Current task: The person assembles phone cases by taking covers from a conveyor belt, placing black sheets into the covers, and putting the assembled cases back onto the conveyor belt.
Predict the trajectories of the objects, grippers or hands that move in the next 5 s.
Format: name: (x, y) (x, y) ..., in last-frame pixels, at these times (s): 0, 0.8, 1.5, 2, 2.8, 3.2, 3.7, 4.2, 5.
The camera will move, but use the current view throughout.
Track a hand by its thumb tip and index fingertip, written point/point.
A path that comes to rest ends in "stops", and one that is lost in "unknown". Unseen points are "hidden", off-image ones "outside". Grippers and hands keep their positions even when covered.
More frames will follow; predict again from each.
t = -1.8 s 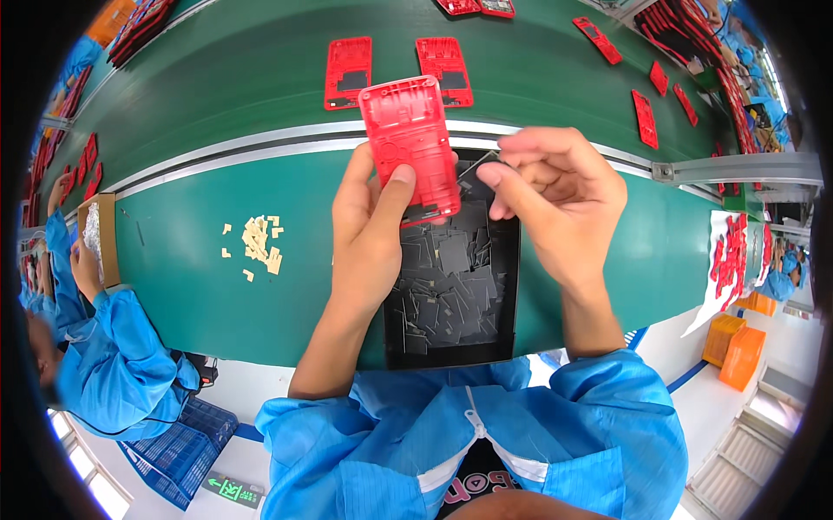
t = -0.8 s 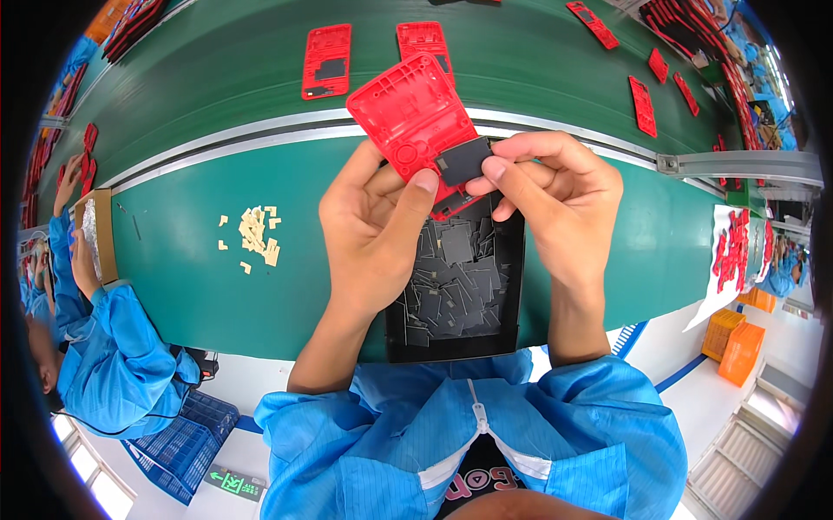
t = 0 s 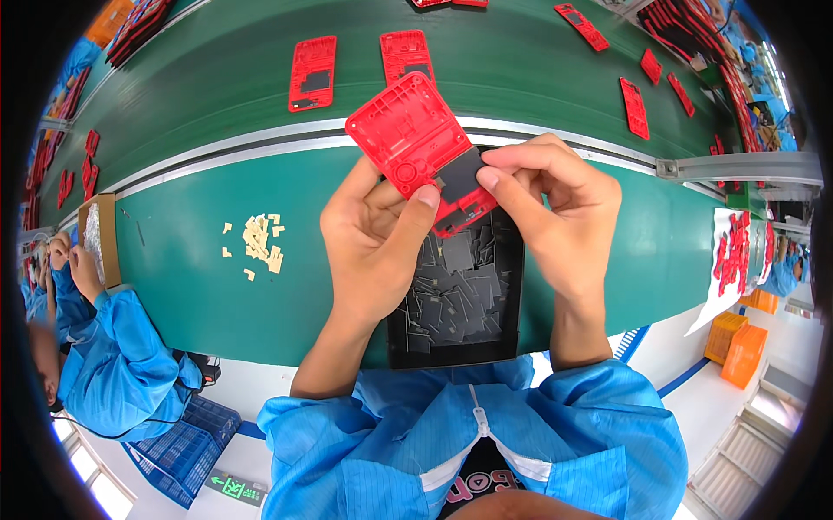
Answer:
red phone cover: (422, 152) (417, 153) (390, 201) (398, 209) (400, 226) (462, 79) (446, 74) stops
red phone cover: (634, 108) (634, 108) (634, 108) (634, 108) (634, 108) (634, 108) (634, 108) (511, 185) (400, 173)
black rectangular sheet: (461, 174) (454, 178) (440, 199) (447, 208) (451, 223) (496, 90) (460, 82) stops
left hand: (431, 191)/(420, 137) (432, 196)/(419, 141) (429, 197)/(415, 168) (436, 207)/(421, 173) (445, 222)/(432, 196) (406, 174)/(391, 139) (384, 170)/(384, 149) (409, 158)/(422, 147) (342, 150)/(383, 136)
right hand: (487, 182)/(488, 160) (475, 191)/(483, 165) (442, 213)/(436, 202) (449, 222)/(446, 206) (465, 222)/(450, 203) (509, 97)/(500, 82) (542, 60)/(555, 59) (492, 204)/(488, 119) (482, 186)/(492, 180)

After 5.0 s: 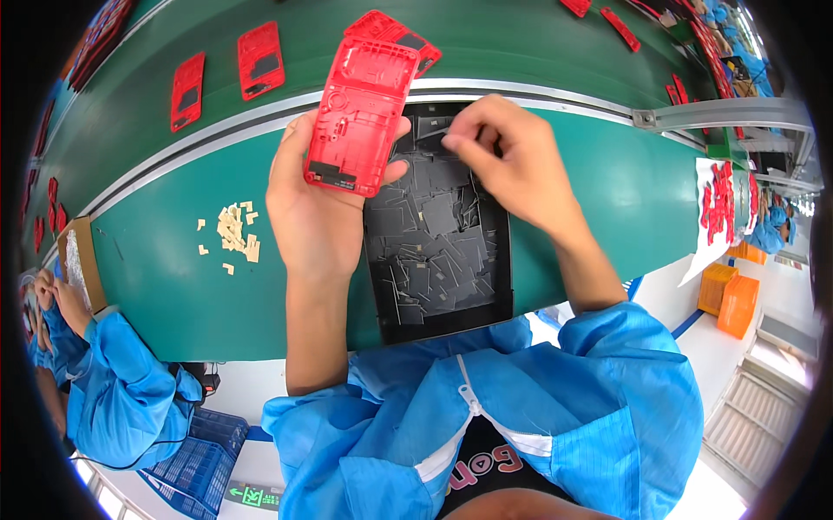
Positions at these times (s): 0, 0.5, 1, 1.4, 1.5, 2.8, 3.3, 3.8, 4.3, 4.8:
red phone cover: (361, 116) (375, 113) (374, 123) (380, 106) (389, 104) (362, 140) (360, 144) (468, 21) (416, 37) (416, 37)
red phone cover: (577, 5) (577, 5) (577, 5) (577, 5) (577, 5) (577, 5) (577, 5) (577, 5) outside (444, 1)
black rectangular sheet: (436, 135) (444, 128) (425, 138) (436, 140) (438, 127) (394, 157) (407, 160) (476, 28) (422, 45) (422, 45)
left hand: (303, 120)/(344, 102) (316, 123)/(351, 96) (388, 134)/(367, 109) (355, 134)/(359, 99) (378, 142)/(369, 98) (403, 146)/(381, 106) (408, 151)/(391, 122) (393, 140)/(375, 112) (380, 142)/(395, 147) (316, 114)/(373, 117)
right hand: (454, 142)/(464, 136) (471, 136)/(475, 115) (453, 148)/(452, 112) (468, 137)/(467, 107) (465, 137)/(466, 109) (431, 170)/(432, 147) (418, 177)/(421, 171) (481, 32)/(480, 39) outside (473, 22)/(450, 6)

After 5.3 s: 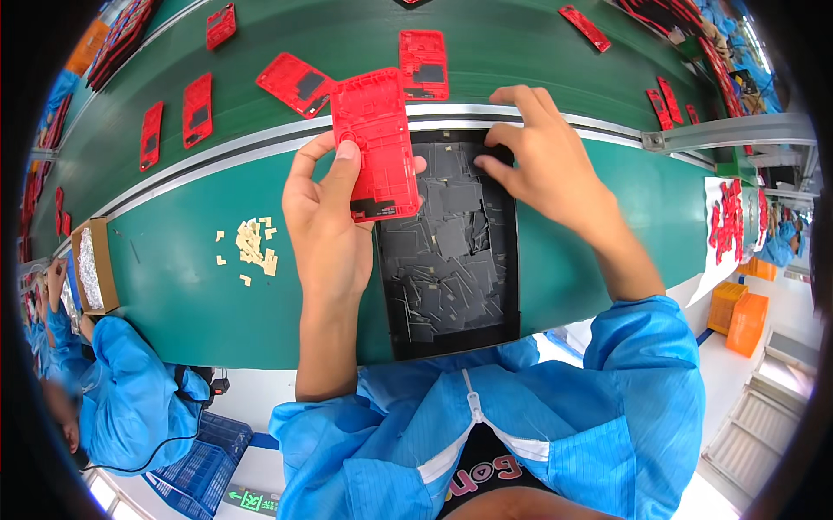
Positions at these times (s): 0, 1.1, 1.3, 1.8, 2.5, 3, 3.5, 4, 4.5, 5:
red phone cover: (375, 144) (408, 139) (409, 139) (410, 140) (373, 155) (373, 166) (414, 183) (426, 194) (420, 203) (480, 46)
black rectangular sheet: (492, 153) (459, 158) (445, 164) (447, 164) (397, 187) (397, 195) (452, 190) (468, 196) (471, 203) (496, 53)
left hand: (348, 140)/(354, 134) (403, 169)/(397, 136) (404, 165)/(398, 129) (413, 172)/(398, 136) (408, 174)/(404, 143) (412, 181)/(409, 150) (440, 212)/(409, 166) (451, 217)/(422, 179) (449, 228)/(424, 182) (416, 170)/(402, 135)
right hand: (494, 161)/(504, 149) (473, 171)/(475, 136) (476, 168)/(472, 139) (474, 170)/(472, 154) (428, 203)/(433, 188) (424, 215)/(428, 202) (455, 198)/(454, 181) (454, 200)/(459, 190) (455, 209)/(459, 194) (489, 49)/(490, 51)

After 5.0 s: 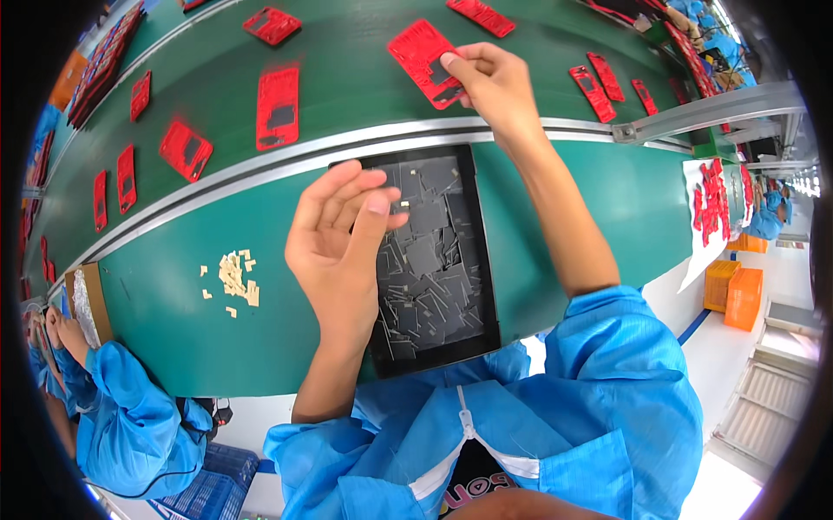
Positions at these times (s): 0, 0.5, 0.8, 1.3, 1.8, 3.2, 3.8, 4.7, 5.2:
red phone cover: (428, 64) (379, 74) stops
red phone cover: (482, 14) (473, 16) (372, 165) (319, 186) (358, 190) (359, 167) (345, 215) (352, 235) (368, 240)
black rectangular sheet: (442, 69) (386, 82) stops
black rectangular sheet: hidden hidden hidden (422, 220) (421, 208) (399, 188) (387, 208) (397, 221) (418, 225)
left hand: (373, 196)/(359, 162) (364, 194)/(372, 180) (311, 174)/(358, 165) (304, 187)/(327, 159) (368, 191)/(366, 171) (370, 198)/(354, 173) (379, 209)/(360, 175) (391, 226)/(384, 194) (415, 241)/(404, 199)
right hand: (442, 64)/(444, 65) (471, 30)/(492, 2) (435, 160)/(385, 90) (437, 223)/(429, 204) (444, 230)/(435, 191) (435, 194)/(434, 173) (409, 216)/(410, 192) (413, 231)/(408, 217) (410, 230)/(401, 224)

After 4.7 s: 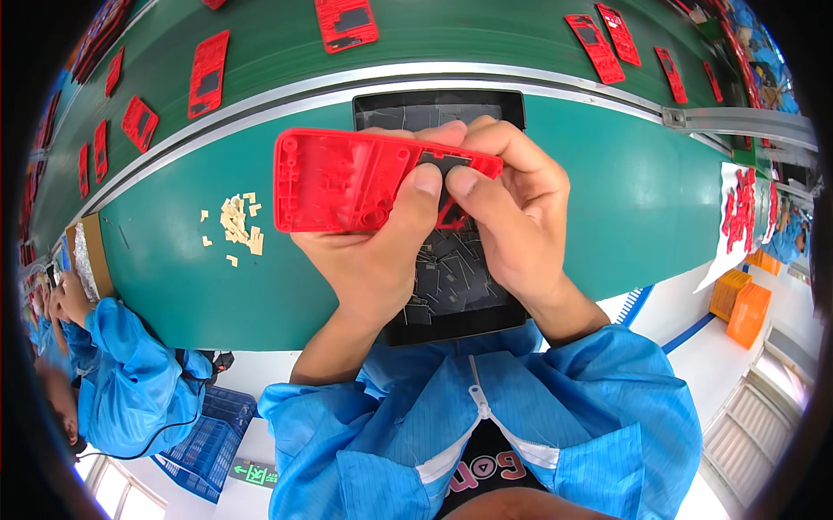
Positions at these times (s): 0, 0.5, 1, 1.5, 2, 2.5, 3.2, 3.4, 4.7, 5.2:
red phone cover: (380, 181) (400, 188) (396, 156) outside stops
red phone cover: (594, 48) (594, 48) (594, 48) (557, 19) (545, 8) (321, 100) (374, 83) (384, 85) (338, 144) (347, 174)
black rectangular sheet: (442, 169) (470, 177) (452, 167) (485, 2) stops
black rectangular sheet: hidden hidden hidden hidden hidden (444, 124) (461, 126) (453, 123) (392, 156) (403, 179)
left hand: (429, 175)/(425, 134) (456, 196)/(450, 143) (426, 162)/(404, 102) (367, 130)/(389, 123) (362, 112)/(412, 115) (342, 118)/(334, 91) (371, 129)/(356, 90) (395, 138)/(367, 95) (391, 145)/(387, 108) (409, 175)/(388, 132)
right hand: (456, 184)/(451, 165) (453, 182)/(442, 173) (463, 144)/(452, 134) (551, 21)/(556, 14) (574, 46)/(592, 1) (449, 157)/(452, 136) (479, 143)/(473, 77) (484, 135)/(489, 92) (412, 187)/(410, 164) (423, 193)/(418, 182)

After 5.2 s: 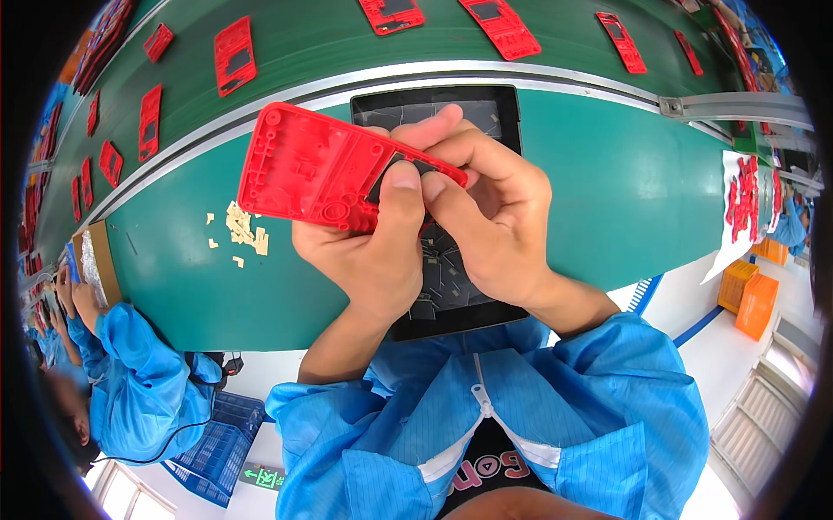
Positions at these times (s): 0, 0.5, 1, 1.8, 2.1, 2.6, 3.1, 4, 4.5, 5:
red phone cover: (346, 173) (360, 159) (408, 89) (498, 26) stops
red phone cover: (621, 42) (621, 42) (621, 42) (595, 32) (573, 41) (573, 41) (549, 20) (550, 26) (521, 11) (511, 13)
black rectangular sheet: (402, 177) (424, 176) (460, 116) (512, 32) stops
left hand: (404, 169)/(383, 129) (417, 173)/(424, 117) (419, 155)/(393, 97) (338, 141)/(371, 170) (345, 136)/(363, 193) (397, 155)/(387, 211) (392, 143)/(385, 204) (410, 143)/(401, 202) (110, 334)/(631, 186) unknown
right hand: (420, 187)/(414, 177) (425, 178)/(414, 166) (483, 98)/(473, 92) (588, 43)/(610, 32) (613, 18)/(622, 22) (607, 27)/(613, 19) (522, 38)/(526, 5) (505, 55)/(521, 13) (507, 50)/(518, 16) (510, 49)/(514, 18)

